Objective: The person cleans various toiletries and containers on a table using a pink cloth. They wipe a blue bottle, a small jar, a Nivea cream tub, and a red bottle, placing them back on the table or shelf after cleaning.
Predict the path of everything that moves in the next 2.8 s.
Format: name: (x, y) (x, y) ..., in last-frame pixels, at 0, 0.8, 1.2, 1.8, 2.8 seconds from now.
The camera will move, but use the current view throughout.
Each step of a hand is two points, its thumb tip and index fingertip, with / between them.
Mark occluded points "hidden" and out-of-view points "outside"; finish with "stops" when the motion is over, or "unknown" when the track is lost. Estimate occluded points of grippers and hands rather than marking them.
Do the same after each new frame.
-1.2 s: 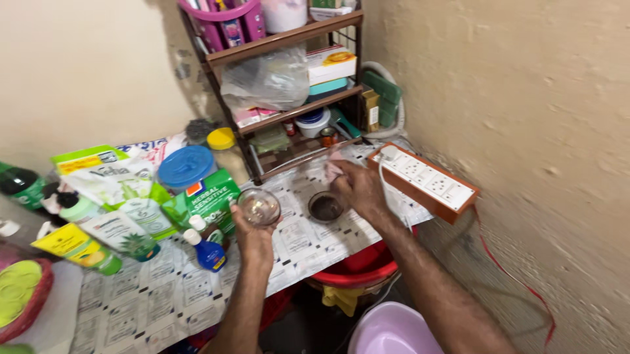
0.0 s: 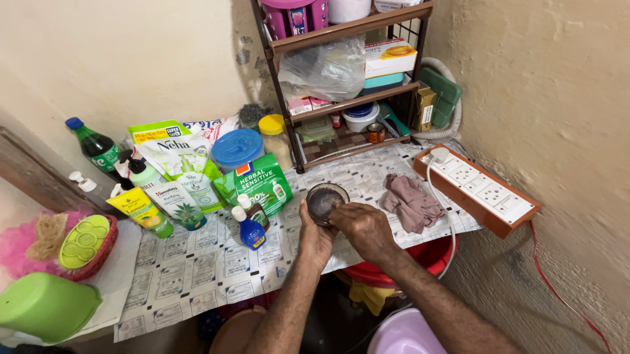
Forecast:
small round glass jar: (326, 207) (330, 203) (341, 177) (341, 145) (346, 146)
round brown jar lid: (326, 202) (333, 193) (342, 169) (341, 140) (346, 140)
left hand: (299, 203)/(327, 201) (307, 192)/(330, 192) (334, 176)/(334, 166) (333, 130)/(334, 151) (338, 144)/(337, 152)
right hand: (336, 218)/(335, 216) (348, 212)/(344, 201) (358, 172)/(346, 175) (350, 133)/(352, 139) (360, 190)/(360, 179)

